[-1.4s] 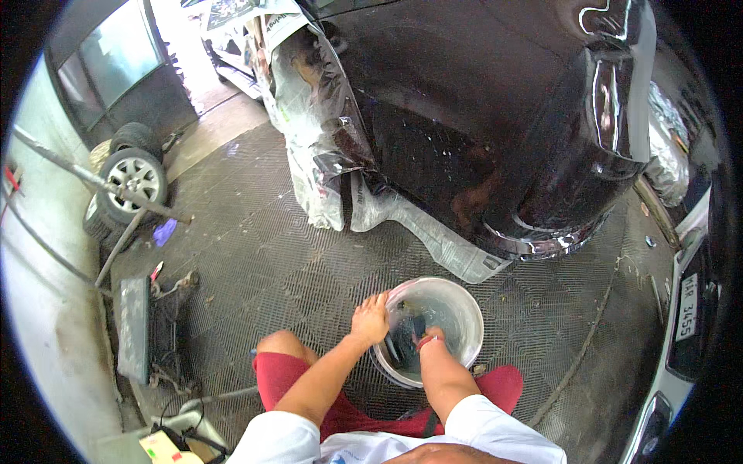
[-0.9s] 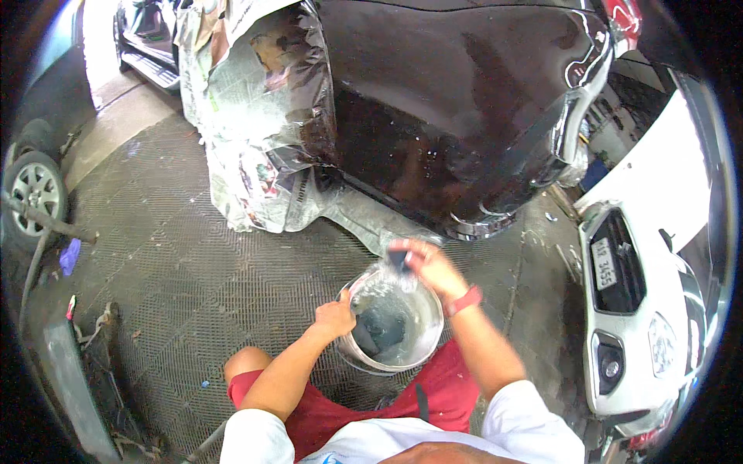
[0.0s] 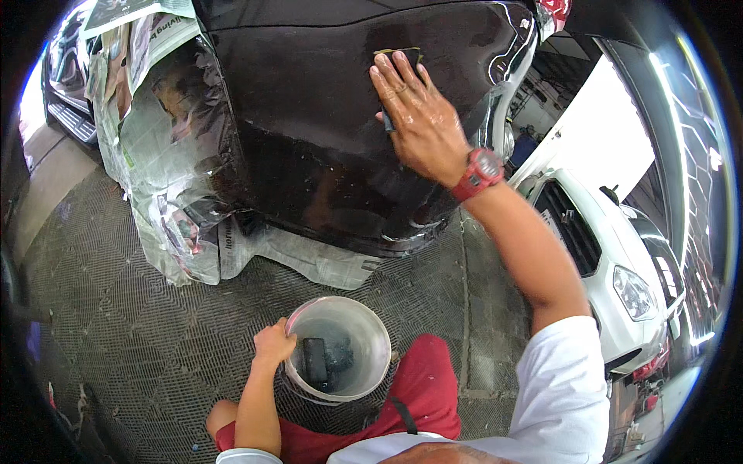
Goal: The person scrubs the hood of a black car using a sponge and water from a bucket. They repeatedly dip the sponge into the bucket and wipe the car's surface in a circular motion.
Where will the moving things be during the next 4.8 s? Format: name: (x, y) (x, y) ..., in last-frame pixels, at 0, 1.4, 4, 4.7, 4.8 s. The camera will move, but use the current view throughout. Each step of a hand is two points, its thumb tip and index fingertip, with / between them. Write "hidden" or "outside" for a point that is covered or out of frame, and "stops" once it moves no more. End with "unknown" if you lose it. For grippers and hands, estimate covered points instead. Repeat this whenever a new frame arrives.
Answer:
blue and yellow sanding sponge: (397, 84) (416, 59) (474, 40) (451, 43) (504, 43)
right hand: (395, 102)/(385, 59) (407, 66)/(408, 29) (441, 41)/outside (425, 56)/(426, 18) (474, 37)/(488, 6)

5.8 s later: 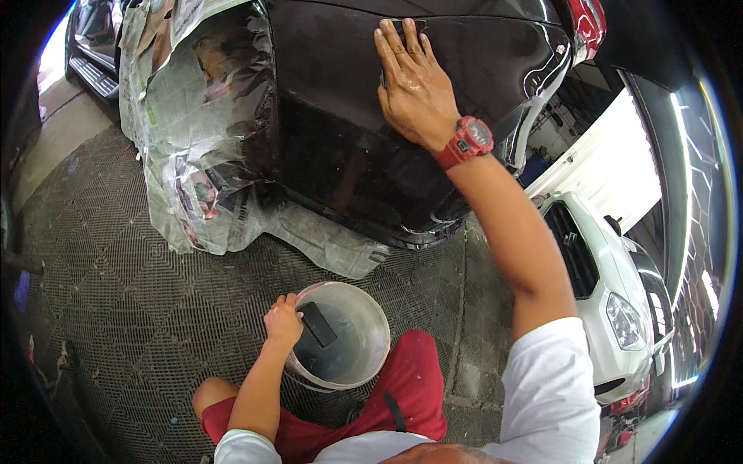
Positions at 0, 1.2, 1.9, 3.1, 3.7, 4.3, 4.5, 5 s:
blue and yellow sanding sponge: (402, 51) (427, 55) (416, 67) (333, 53) (314, 58) (300, 102) (306, 55) (287, 25)
right hand: (384, 82)/(379, 33) (421, 83)/(411, 36) (388, 88)/(398, 47) (319, 68)/(311, 24) (308, 82)/(294, 41) (304, 109)/(281, 80) (307, 67)/(287, 33) (288, 50)/(286, 7)

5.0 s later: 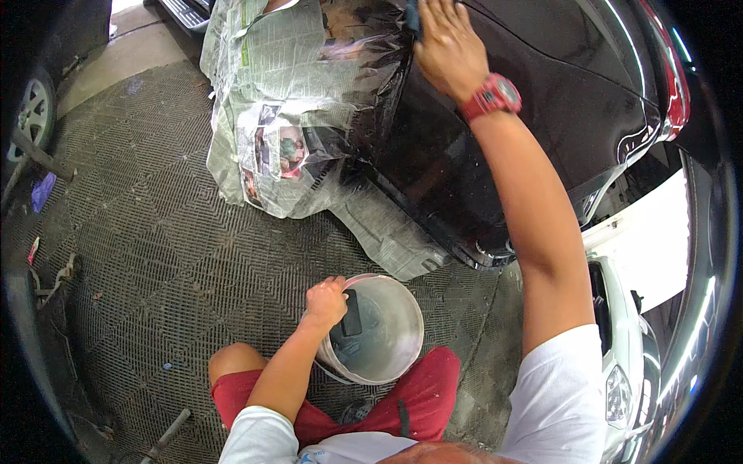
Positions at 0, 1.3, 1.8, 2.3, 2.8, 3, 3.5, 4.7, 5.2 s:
blue and yellow sanding sponge: (427, 16) (378, 307) (369, 303) (369, 308) (368, 314) (415, 266) (509, 90) (431, 34) (413, 15)
left hand: (346, 297)/(340, 286) (366, 293)/(354, 291) (363, 305)/(364, 290) (360, 332)/(355, 304) (342, 336)/(343, 325) (359, 317)/(369, 297) (325, 306)/(332, 270) (331, 309)/(339, 279) (329, 309)/(337, 279)
right hand: (422, 40)/outside (381, 303)/(382, 291) (383, 299)/(388, 292) (345, 303)/(341, 301) (368, 311)/(362, 303) (427, 270)/(417, 259) (495, 97)/(499, 54) (409, 42)/(428, 8) (405, 28)/outside

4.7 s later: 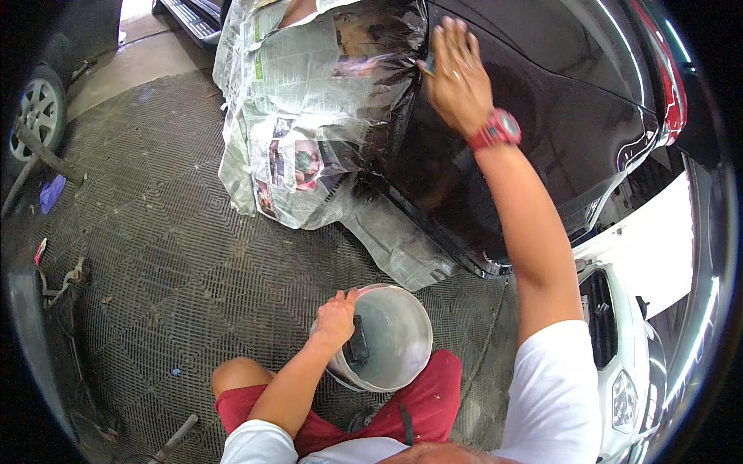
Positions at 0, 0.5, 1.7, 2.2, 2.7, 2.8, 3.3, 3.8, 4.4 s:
blue and yellow sanding sponge: (445, 53) (428, 35) (436, 34) (494, 76) (514, 103) (484, 77) (442, 77) (425, 86) (445, 76)
right hand: (424, 61)/(442, 28) (420, 47)/(426, 13) (419, 53)/(433, 14) (479, 86)/(493, 45) (494, 110)/(508, 69) (470, 86)/(487, 47) (430, 95)/(433, 56) (421, 98)/(419, 61) (433, 90)/(435, 50)

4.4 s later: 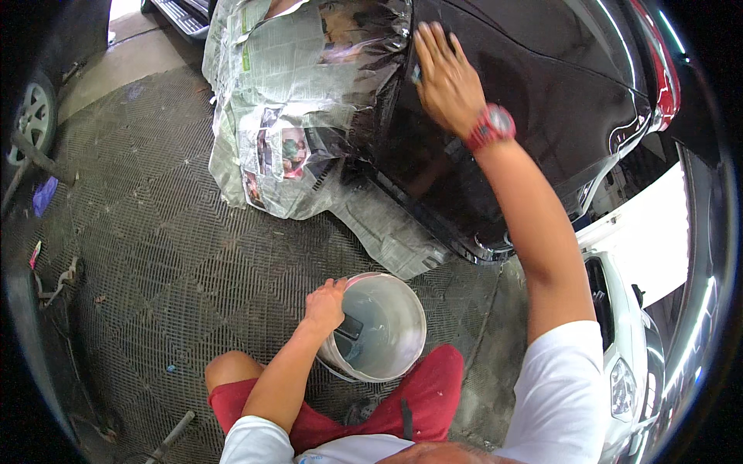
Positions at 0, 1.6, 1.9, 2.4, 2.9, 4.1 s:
blue and yellow sanding sponge: (431, 59) (515, 80) (455, 52) (434, 94) (362, 305) (463, 107)
left hand: (334, 307)/(342, 280) (327, 305)/(334, 277) (330, 304)/(338, 277) (331, 304)/(339, 276) (364, 293)/(365, 279) (486, 112)/(454, 77)
right hand: (419, 74)/(420, 34) (498, 88)/(512, 51) (442, 64)/(456, 30) (429, 119)/(430, 74) (368, 290)/(363, 283) (601, 92)/(615, 64)

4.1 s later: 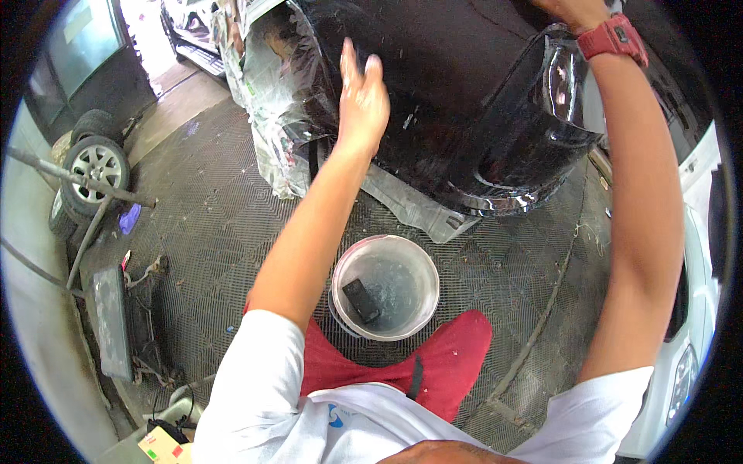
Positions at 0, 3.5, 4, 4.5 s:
blue and yellow sanding sponge: (359, 67) (428, 107) (426, 122) (467, 26)
left hand: (371, 62)/(349, 46) (445, 138)/(444, 99) (437, 153)/(445, 121) (488, 62)/(492, 24)

